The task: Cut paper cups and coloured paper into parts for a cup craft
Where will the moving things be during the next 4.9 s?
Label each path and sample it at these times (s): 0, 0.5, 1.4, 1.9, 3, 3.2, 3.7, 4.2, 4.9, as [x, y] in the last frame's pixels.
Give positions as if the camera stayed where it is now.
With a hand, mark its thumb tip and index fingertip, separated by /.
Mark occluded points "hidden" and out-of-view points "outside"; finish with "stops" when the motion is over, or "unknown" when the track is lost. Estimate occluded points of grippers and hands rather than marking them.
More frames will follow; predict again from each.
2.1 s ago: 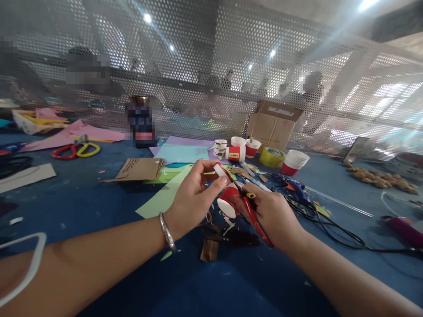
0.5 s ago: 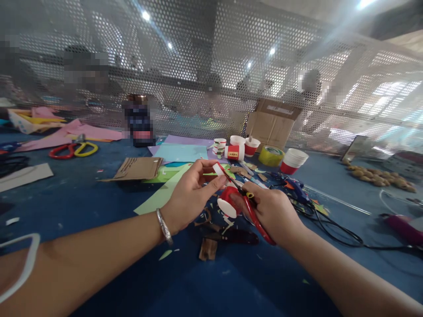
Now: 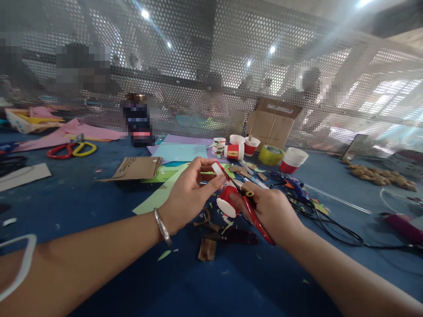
red and yellow handled scissors: [249, 200] [248, 200] [248, 198] [248, 200] [246, 203] [247, 202] [248, 202] [247, 200] [257, 186]
red and white paper cup: [229, 196] [228, 197] [230, 198] [229, 199] [223, 183] [225, 183] [225, 181] [224, 179] [222, 184]
left hand: [226, 175]/[219, 165] [227, 176]/[221, 166] [222, 169]/[218, 163] [226, 174]/[220, 168] [224, 174]/[218, 168] [224, 174]/[218, 168] [225, 173]/[218, 168] [224, 172]/[218, 167] [213, 170]/[205, 160]
right hand: [234, 195]/[243, 202] [234, 195]/[243, 201] [234, 193]/[243, 197] [235, 194]/[244, 199] [234, 196]/[242, 200] [236, 195]/[243, 201] [238, 193]/[243, 201] [238, 192]/[243, 199] [243, 184]/[247, 188]

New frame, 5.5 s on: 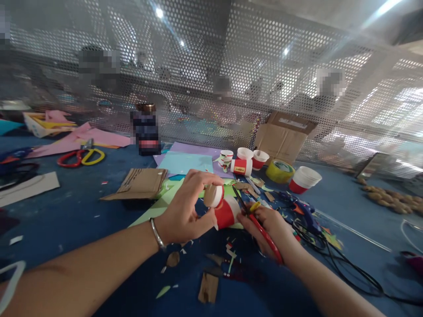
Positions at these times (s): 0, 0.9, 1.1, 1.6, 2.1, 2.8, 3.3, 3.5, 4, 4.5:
red and yellow handled scissors: [253, 219] [273, 216] [274, 216] [293, 199] [327, 172] [316, 166] [278, 171] [262, 174] [253, 189] [258, 210]
red and white paper cup: [226, 213] [241, 203] [244, 206] [277, 186] [312, 166] [308, 176] stops
round white paper cup base: [213, 195] [213, 221] stops
red and white paper cup with gold label: [242, 166] [242, 166] [242, 166] [242, 166] [242, 166] [242, 166] [242, 166] [242, 165] [224, 189] [221, 177]
left hand: [211, 209]/[223, 186] [233, 204]/[226, 188] [232, 199]/[229, 190] [214, 192]/[217, 191] [215, 197]/[220, 192] [215, 198]/[221, 188] [212, 197]/[218, 186] [211, 195]/[217, 184] [225, 203]/[222, 178] [216, 184]/[214, 175]
right hand: [238, 217]/[244, 224] [248, 217]/[253, 217] [249, 215]/[267, 235] [280, 193]/[282, 193] [315, 165]/[318, 165] [299, 163]/[307, 164] unknown

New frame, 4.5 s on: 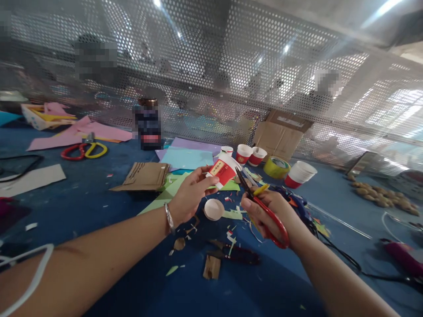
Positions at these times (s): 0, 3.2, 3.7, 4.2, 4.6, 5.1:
red and yellow handled scissors: [256, 199] [251, 209] stops
red and white paper cup with gold label: [223, 171] [237, 186] [238, 182] [241, 181] [241, 180] [241, 178]
left hand: [219, 177]/[216, 169] [234, 195]/[224, 186] [235, 196]/[228, 184] [232, 198]/[228, 185] [232, 199]/[228, 178] [231, 182]/[226, 181]
right hand: [239, 203]/[251, 216] [232, 202]/[243, 226] [232, 203]/[242, 224] [228, 204]/[240, 224] [229, 205]/[246, 223] [231, 205]/[249, 218]

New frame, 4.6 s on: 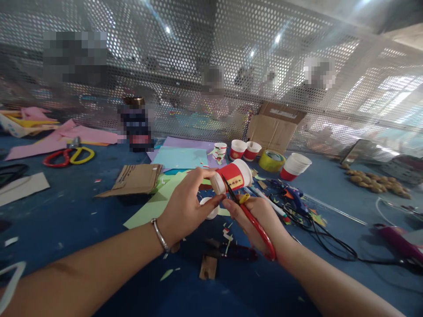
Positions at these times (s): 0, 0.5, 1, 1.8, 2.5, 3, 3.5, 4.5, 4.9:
thin green paper strip: hidden hidden [208, 184] [208, 185] hidden hidden [205, 190] [205, 186] [205, 193]
left hand: [225, 197]/[219, 176] [222, 180]/[218, 179] [225, 186]/[219, 176] [225, 191]/[218, 179] [226, 194]/[221, 179] [224, 195]/[219, 175] [223, 190]/[217, 165] [223, 191]/[216, 180] [225, 198]/[219, 180]
right hand: [222, 204]/[241, 221] [224, 203]/[243, 215] [223, 207]/[230, 215] unknown

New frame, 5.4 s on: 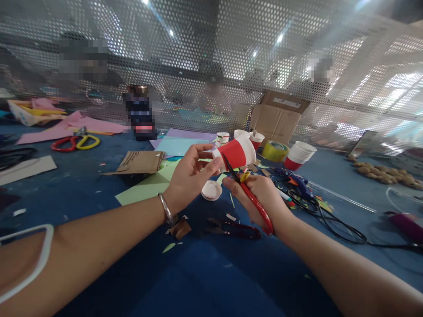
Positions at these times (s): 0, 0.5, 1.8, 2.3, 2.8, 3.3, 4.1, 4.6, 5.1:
left hand: [222, 160]/[216, 152] [226, 166]/[218, 164] [225, 164]/[218, 156] [228, 169]/[220, 162] [226, 168]/[218, 159] [223, 165]/[216, 153] [221, 158]/[214, 160] [227, 168]/[217, 161] [225, 169]/[218, 161]

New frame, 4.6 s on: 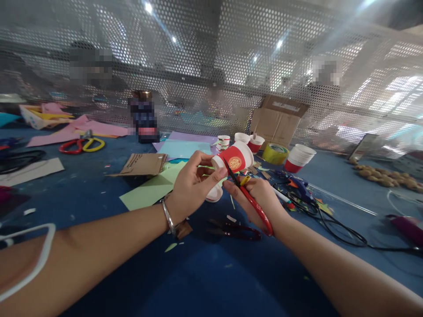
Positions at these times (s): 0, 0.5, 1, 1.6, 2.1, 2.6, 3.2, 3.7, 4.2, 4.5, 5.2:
left hand: [227, 169]/[218, 163] [226, 171]/[219, 163] [225, 170]/[217, 158] [226, 175]/[220, 159] [227, 177]/[221, 163] [227, 178]/[220, 164] [227, 168]/[219, 160] [226, 164]/[220, 167] [227, 171]/[222, 163] stops

